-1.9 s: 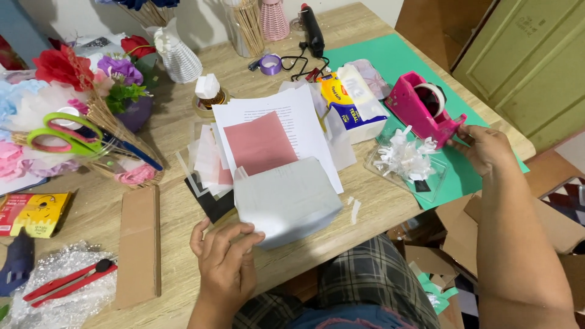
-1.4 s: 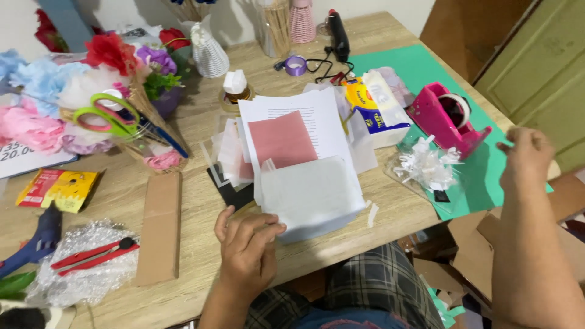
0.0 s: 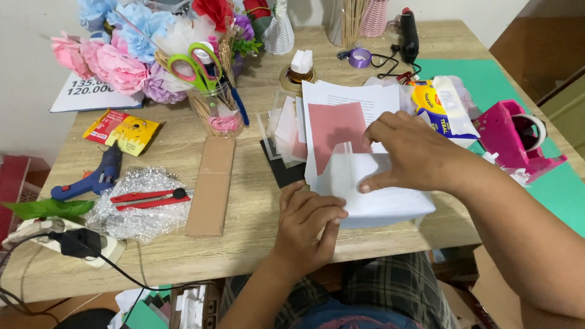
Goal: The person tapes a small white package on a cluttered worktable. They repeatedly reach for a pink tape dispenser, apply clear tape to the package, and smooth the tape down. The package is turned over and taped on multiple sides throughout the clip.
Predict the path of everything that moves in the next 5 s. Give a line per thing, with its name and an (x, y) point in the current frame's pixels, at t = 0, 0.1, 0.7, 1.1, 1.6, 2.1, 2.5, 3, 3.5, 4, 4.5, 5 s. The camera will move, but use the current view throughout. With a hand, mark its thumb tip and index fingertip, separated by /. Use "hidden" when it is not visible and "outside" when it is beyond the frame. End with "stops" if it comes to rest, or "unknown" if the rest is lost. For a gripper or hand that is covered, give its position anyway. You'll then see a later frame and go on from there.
small white and pale blue paper-wrapped package: (375, 190) (378, 189) (390, 186) (358, 204) (363, 204) (379, 205) (385, 206) (384, 206) (380, 207) (375, 207) (377, 211) (379, 215)
left hand: (335, 214)/(341, 217) (328, 215)/(324, 197) (355, 242)/(335, 198) (329, 245)/(308, 197) (329, 227)/(310, 185) (354, 263)/(317, 202) (346, 249)/(339, 195) (340, 238)/(350, 196) (334, 190)/(328, 164) (341, 187)/(340, 161) (344, 180)/(350, 169) (338, 182)/(348, 183)
right hand: (363, 193)/(368, 151) (407, 159)/(408, 137) (437, 235)/(430, 169) (406, 266)/(399, 213) (417, 246)/(402, 194) (429, 254)/(432, 189) (403, 236)/(429, 181) (398, 239)/(420, 183) (414, 185)/(415, 182) (407, 187)/(404, 168) (407, 186)/(405, 177) (416, 189)/(409, 184)

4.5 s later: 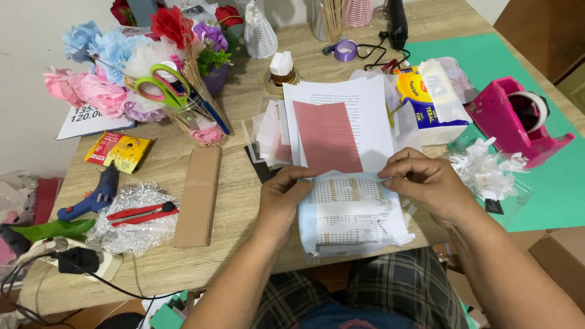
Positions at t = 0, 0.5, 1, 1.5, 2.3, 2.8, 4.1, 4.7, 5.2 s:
small white and pale blue paper-wrapped package: (352, 214) (351, 218) (354, 221) stops
pink tape dispenser: (516, 121) (516, 121) (516, 121) (516, 121) (516, 121) (516, 121) (516, 123) (555, 116) (551, 117)
left hand: (315, 185)/(320, 174) (308, 188)/(317, 188) (305, 193)/(314, 195) (298, 191)/(313, 202) (297, 191)/(314, 205) (292, 194)/(311, 206) stops
right hand: (384, 186)/(380, 176) (389, 188)/(381, 184) (378, 186)/(379, 184) (396, 177)/(383, 188) (390, 194)/(388, 188) (418, 186)/(405, 178) (559, 127)/(557, 134) (571, 136)/(573, 152) (557, 139)/(554, 145)

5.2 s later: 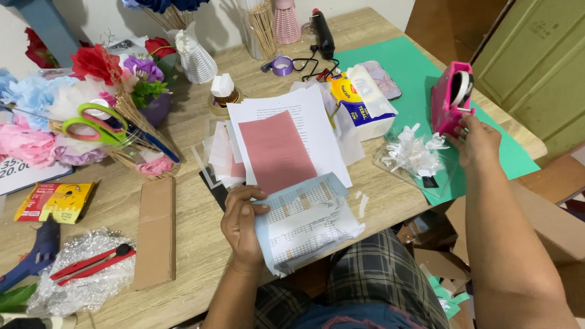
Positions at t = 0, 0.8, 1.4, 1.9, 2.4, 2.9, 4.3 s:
small white and pale blue paper-wrapped package: (306, 222) (307, 222) (312, 222) (316, 220) (318, 221) stops
strip of clear tape: hidden (449, 108) (337, 187) (335, 187) (336, 188) (340, 186) (355, 167)
left hand: (246, 207)/(269, 213) (249, 206)/(268, 212) (288, 208)/(281, 214) (319, 213)/(311, 181) (331, 215)/(327, 185) (331, 215)/(328, 181) (331, 218)/(327, 189)
right hand: (464, 116)/(463, 121) (450, 102)/(460, 100) (357, 195)/(350, 179) (359, 197)/(348, 185) (364, 204)/(351, 185) (363, 206)/(346, 188) (362, 171)/(357, 167)

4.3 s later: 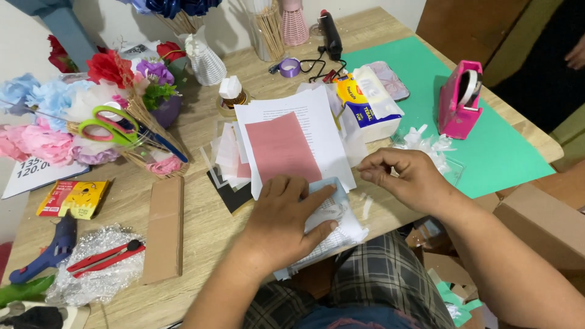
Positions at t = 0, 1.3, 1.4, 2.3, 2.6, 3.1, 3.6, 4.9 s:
small white and pale blue paper-wrapped package: (322, 224) (320, 227) (320, 226) (321, 222) (311, 225) (296, 229) (291, 229) (305, 224)
strip of clear tape: (356, 171) (339, 188) (339, 188) hidden hidden hidden hidden hidden
left hand: (331, 222)/(328, 192) (331, 222)/(332, 191) (330, 222)/(331, 190) (330, 219)/(328, 178) (279, 194)/(263, 149) (221, 212)/(202, 183) (258, 255)/(258, 238) (260, 260)/(262, 220)
right hand: (364, 175)/(359, 171) (334, 178)/(346, 189) (335, 181)/(346, 188) (325, 188)/(326, 190) (350, 187)/(339, 171) (290, 262)/(279, 202) (283, 272)/(268, 202) (526, 93)/(511, 114)

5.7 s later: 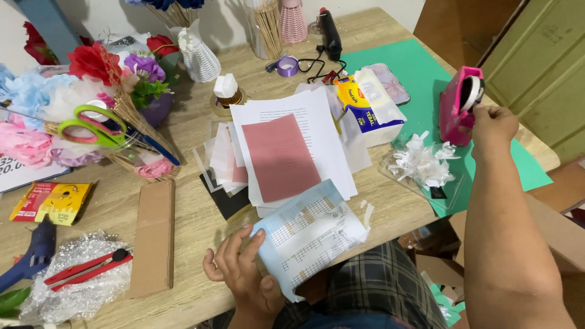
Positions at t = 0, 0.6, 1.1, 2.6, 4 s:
strip of clear tape: hidden (473, 116) (472, 119) (279, 220) (246, 219)
right hand: (479, 108)/(477, 116) (470, 118)/(468, 128) (467, 118)/(476, 133) (288, 216)/(287, 217) (259, 221)/(253, 215)

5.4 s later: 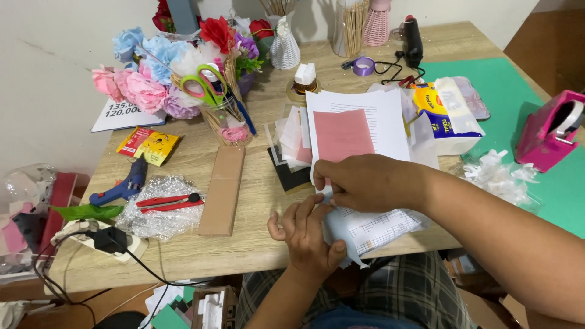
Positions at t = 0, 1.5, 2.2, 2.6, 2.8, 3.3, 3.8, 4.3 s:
small white and pale blue paper-wrapped package: (367, 224) (381, 207) (381, 212) (360, 213) (335, 205) (329, 200) (330, 194) (335, 196)
left hand: (341, 243)/(330, 206) (351, 231)/(359, 218) (381, 241)/(377, 227) (349, 254)/(328, 217) (328, 244)/(311, 216) (340, 228)/(327, 210) (368, 232)/(362, 225) (366, 231)/(362, 225)
right hand: (336, 200)/(325, 191) (349, 253)/(366, 245) (409, 242)/(418, 251) (399, 247)/(408, 259) (374, 228)/(387, 237) (366, 210)/(371, 217) (371, 212)/(379, 213) (582, 137)/(584, 143)

